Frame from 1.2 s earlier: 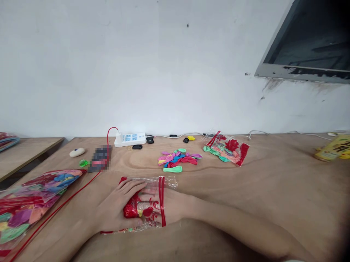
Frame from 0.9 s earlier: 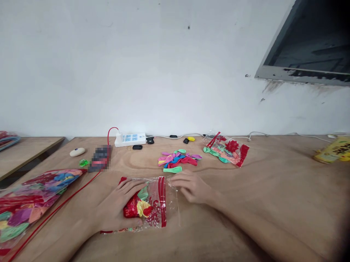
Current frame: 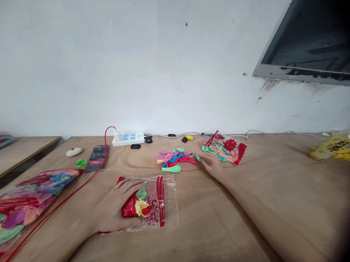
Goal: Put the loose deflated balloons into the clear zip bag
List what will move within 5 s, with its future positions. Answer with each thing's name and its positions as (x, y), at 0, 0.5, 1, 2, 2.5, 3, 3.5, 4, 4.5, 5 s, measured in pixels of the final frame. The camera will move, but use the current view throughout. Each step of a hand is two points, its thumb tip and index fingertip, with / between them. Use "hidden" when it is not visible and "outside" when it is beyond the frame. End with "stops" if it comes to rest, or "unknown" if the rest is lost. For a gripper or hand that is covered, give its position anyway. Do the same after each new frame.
mint green balloon: (172, 169) (172, 169) (172, 169) (175, 169) (147, 189) (144, 193) (141, 197) stops
right hand: (201, 158)/(198, 156) (202, 157)/(200, 152) (201, 159)/(198, 155) (185, 178)/(177, 172) (158, 212)/(149, 205) (141, 220)/(132, 212) (185, 178)/(174, 175) (203, 164)/(196, 159) (201, 163)/(195, 160) (200, 166)/(195, 165)

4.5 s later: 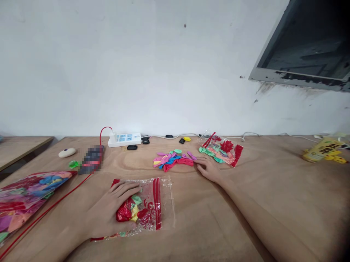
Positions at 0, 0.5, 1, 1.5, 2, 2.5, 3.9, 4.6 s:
purple balloon: (192, 156) (190, 159) (188, 159) (173, 177) (147, 191) hidden (148, 199) (148, 199)
red balloon: (185, 162) (185, 162) (185, 162) (185, 162) (185, 162) (185, 162) (177, 174) (155, 207)
right hand: (198, 165)/(192, 162) (197, 168)/(193, 166) (196, 166)/(189, 164) (187, 191)/(176, 181) (156, 209)/(145, 203) (135, 211)/(131, 200) (186, 187)/(180, 171) (173, 211)/(161, 207)

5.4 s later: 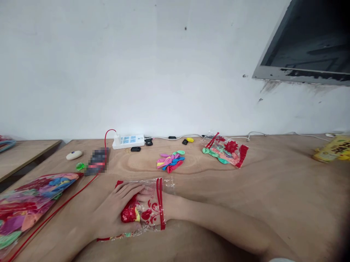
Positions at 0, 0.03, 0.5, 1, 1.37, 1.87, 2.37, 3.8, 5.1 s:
purple balloon: (175, 156) (175, 156) (175, 156) (175, 156) (177, 154) (175, 155) (168, 189) hidden (144, 198)

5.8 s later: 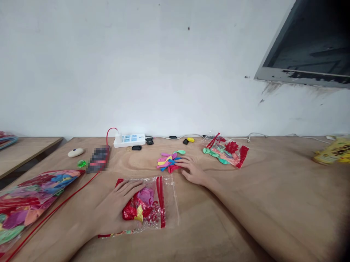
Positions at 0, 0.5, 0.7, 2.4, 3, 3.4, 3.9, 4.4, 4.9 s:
blue balloon: (172, 163) (173, 160) (175, 157) (149, 201) (154, 197) stops
red balloon: (174, 169) (174, 169) (174, 169) (174, 169) (174, 169) (175, 169) (175, 168) (174, 189) (165, 191)
right hand: (184, 171)/(173, 165) (181, 162)/(177, 157) (185, 154)/(175, 155) (147, 211)/(139, 206) (186, 171)/(176, 164) (185, 173)/(178, 172) (185, 171)/(176, 164) (177, 182)/(173, 185) (169, 200)/(162, 200)

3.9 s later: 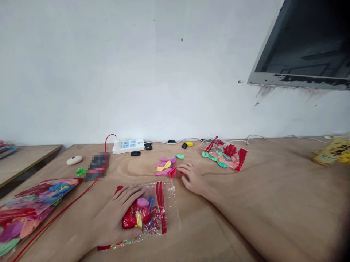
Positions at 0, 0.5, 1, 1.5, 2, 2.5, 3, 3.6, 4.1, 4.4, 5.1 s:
red balloon: (173, 172) (171, 194) (162, 196) (155, 195) (150, 203) (144, 210) stops
yellow balloon: (165, 167) (165, 167) (165, 167) (165, 167) (165, 167) (165, 167) (165, 167) (149, 171) (155, 169) stops
pink balloon: (164, 172) (164, 172) (164, 172) (164, 172) (164, 172) (164, 172) (163, 170) (158, 167) (162, 163) (162, 163) (170, 174)
right hand: (184, 175)/(174, 169) (175, 186)/(171, 190) (168, 205)/(160, 206) (155, 213)/(148, 206) (141, 225)/(132, 223) (171, 199)/(159, 198) (176, 172)/(167, 166) (163, 181)/(152, 179) (173, 168)/(166, 165) (171, 168)/(166, 166) (182, 180)/(173, 173)

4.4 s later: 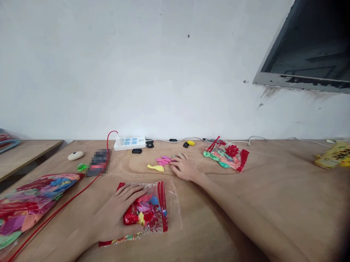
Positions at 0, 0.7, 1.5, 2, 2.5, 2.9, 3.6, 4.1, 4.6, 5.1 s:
pink balloon: (164, 162) (173, 173) (153, 197) (147, 204) (155, 204) stops
purple balloon: (174, 160) (174, 160) (174, 160) (174, 160) (174, 160) (172, 161) (173, 164) (181, 176) (171, 195) (166, 196)
right hand: (172, 166)/(168, 165) (185, 180)/(175, 172) (162, 211)/(152, 208) (149, 218)/(144, 211) (178, 167)/(172, 163) (174, 164)/(172, 160) (177, 166)/(173, 162) (188, 177)/(180, 172) (184, 196)/(170, 188) (176, 213)/(165, 202)

